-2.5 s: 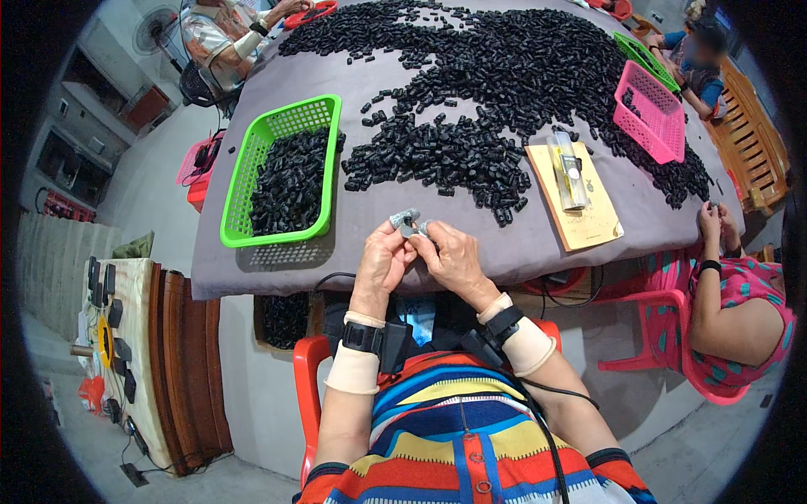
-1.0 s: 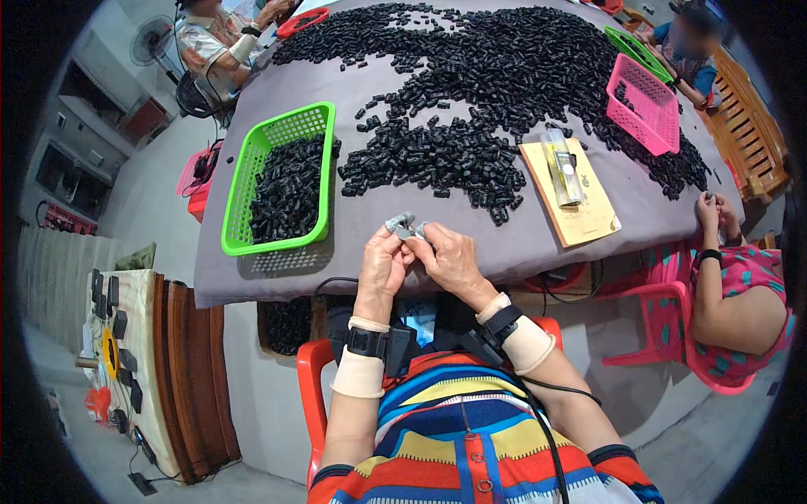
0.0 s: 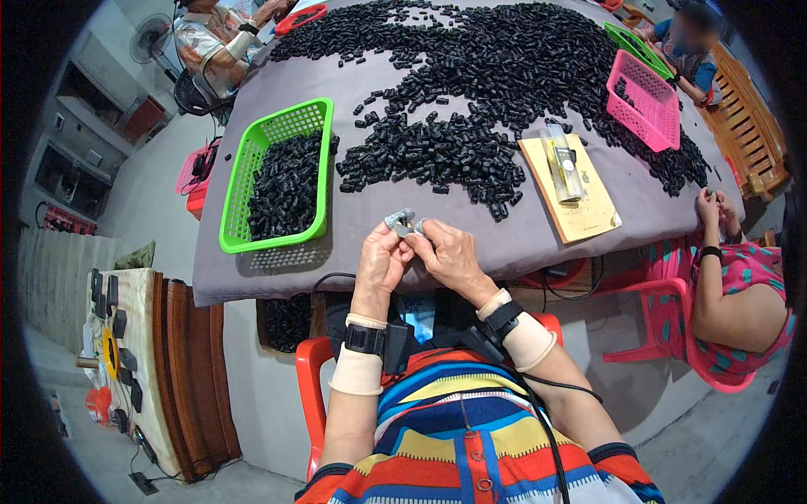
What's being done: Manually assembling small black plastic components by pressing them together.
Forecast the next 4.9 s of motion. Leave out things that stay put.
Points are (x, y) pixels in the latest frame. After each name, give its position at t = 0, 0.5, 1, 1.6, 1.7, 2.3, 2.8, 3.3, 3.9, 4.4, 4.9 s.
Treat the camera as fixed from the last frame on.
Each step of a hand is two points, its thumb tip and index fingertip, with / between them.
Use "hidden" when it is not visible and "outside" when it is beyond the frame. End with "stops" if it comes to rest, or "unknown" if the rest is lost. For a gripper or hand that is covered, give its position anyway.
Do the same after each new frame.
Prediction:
small metal trimming blade: (403, 231) (405, 231) (403, 231) (404, 232) (404, 233) (412, 225) (462, 201) (455, 207) (435, 211) (417, 231) (416, 228)
left hand: (400, 224)/(406, 213) (399, 224)/(405, 214) (398, 224)/(406, 215) (399, 226)/(406, 215) (398, 227)/(406, 216) (399, 223)/(407, 215) (317, 163)/(309, 151) (440, 194)/(444, 186) (414, 223)/(418, 210) (406, 221)/(414, 209) (405, 221)/(415, 209)
right hand: (413, 236)/(426, 239) (413, 238)/(426, 240) (412, 236)/(425, 238) (413, 237)/(426, 239) (413, 237)/(425, 240) (418, 230)/(432, 237) (465, 206)/(463, 222) (461, 212)/(462, 224) (438, 218)/(449, 228) (425, 235)/(438, 237) (423, 235)/(434, 236)

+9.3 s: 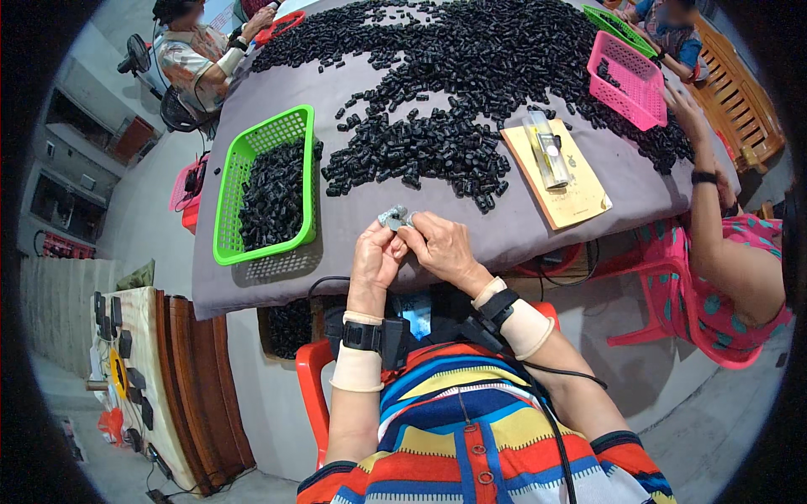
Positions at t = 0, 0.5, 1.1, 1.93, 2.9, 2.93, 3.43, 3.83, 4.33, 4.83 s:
small metal trimming blade: (396, 226) (426, 198) (432, 202) (410, 217) (398, 231) (398, 231) (396, 229) (395, 230) (408, 216) (408, 216)
left hand: (391, 220)/(398, 213) (303, 191)/(299, 179) (412, 187)/(417, 178) (396, 222)/(398, 207) stops
right hand: (404, 229)/(416, 233) (435, 205)/(436, 220) (436, 206)/(437, 225) (419, 222)/(428, 230) (409, 235)/(418, 237) (408, 235)/(417, 237) (404, 235)/(417, 236) (403, 234)/(415, 236) (415, 224)/(426, 229) (416, 221)/(431, 230)

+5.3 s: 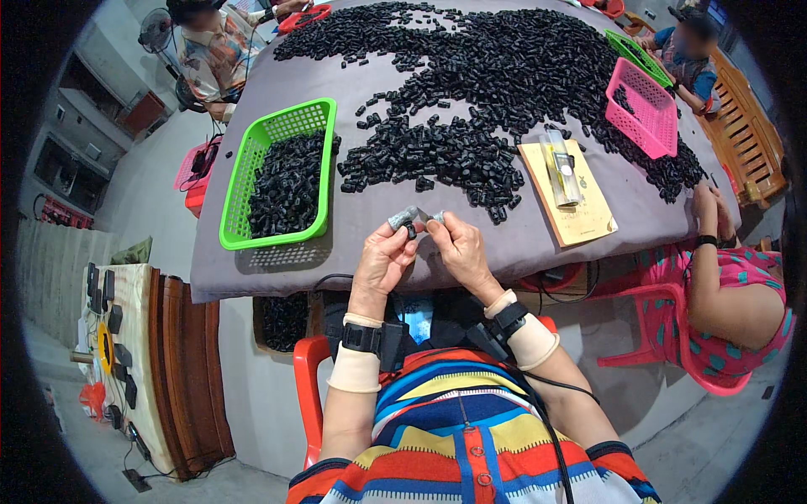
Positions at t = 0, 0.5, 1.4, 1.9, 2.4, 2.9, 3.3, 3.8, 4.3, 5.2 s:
small metal trimming blade: (424, 217) (416, 227) (408, 234) (409, 230) (425, 217) (446, 208) (443, 208) (433, 210) (414, 231) (408, 232)
left hand: (403, 227)/(411, 212) (398, 224)/(404, 210) (401, 229)/(408, 214) (402, 227)/(411, 216) (307, 179)/(300, 165) (426, 185)/(428, 178) (418, 194)/(416, 184) (421, 227)/(424, 218) (405, 225)/(411, 210) (405, 227)/(410, 213)
right hand: (430, 223)/(444, 234) (425, 231)/(438, 237) (418, 239)/(430, 242) (417, 236)/(431, 239) (432, 224)/(445, 237) (449, 215)/(451, 233) (447, 215)/(449, 233) (439, 216)/(442, 232) (423, 238)/(435, 240) (418, 237)/(430, 240)

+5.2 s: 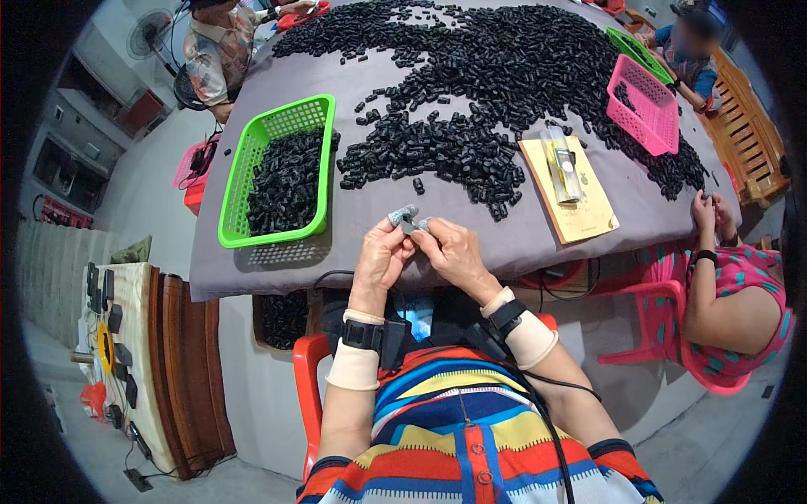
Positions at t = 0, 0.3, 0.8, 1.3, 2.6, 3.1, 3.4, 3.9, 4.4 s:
small metal trimming blade: (409, 228) (407, 228) (407, 227) (407, 231) (417, 219) (419, 217) (420, 216) (423, 216) (434, 211)
left hand: (405, 223)/(410, 210) (405, 224)/(411, 210) (405, 225)/(411, 211) (403, 225)/(411, 210) (397, 222)/(406, 214) (404, 225)/(407, 211) (403, 223)/(406, 209) (403, 223)/(406, 210) (365, 183)/(371, 165)
right hand: (418, 234)/(430, 237) (417, 232)/(430, 238) (415, 233)/(428, 238) (416, 236)/(428, 239) (424, 226)/(435, 234) (425, 224)/(442, 233) (427, 223)/(442, 234) (426, 224)/(438, 234) (438, 218)/(445, 230)

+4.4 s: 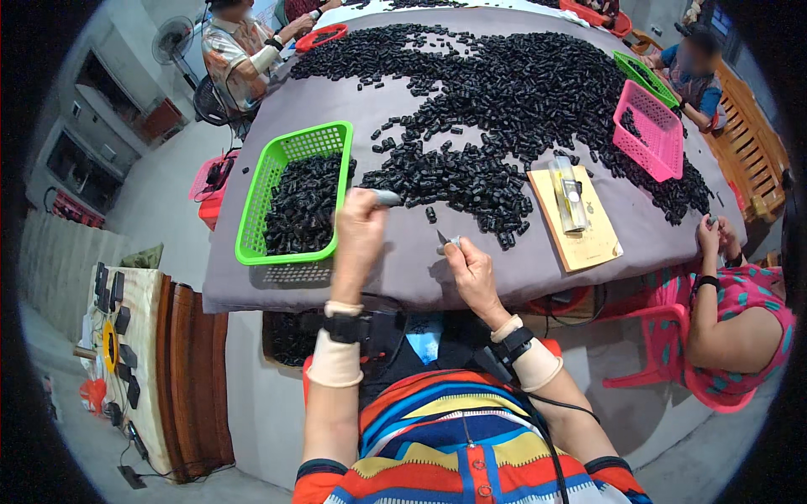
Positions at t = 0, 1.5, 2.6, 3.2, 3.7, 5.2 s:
small metal trimming blade: (444, 239) (422, 254) (419, 252) (419, 255) (417, 255) (432, 245)
small black plastic component: (431, 215) (420, 244) (419, 244) (418, 246) (418, 245) hidden
left hand: (379, 211)/(385, 194) (416, 248)/(424, 236) (418, 251)/(424, 239) (414, 251)/(421, 239) (414, 249)/(422, 238) (343, 215)/(341, 200)
right hand: (448, 246)/(454, 258) (430, 261)/(440, 263) (427, 258)/(438, 263) (426, 261)/(438, 265) (425, 261)/(438, 266) (438, 253)/(453, 263)

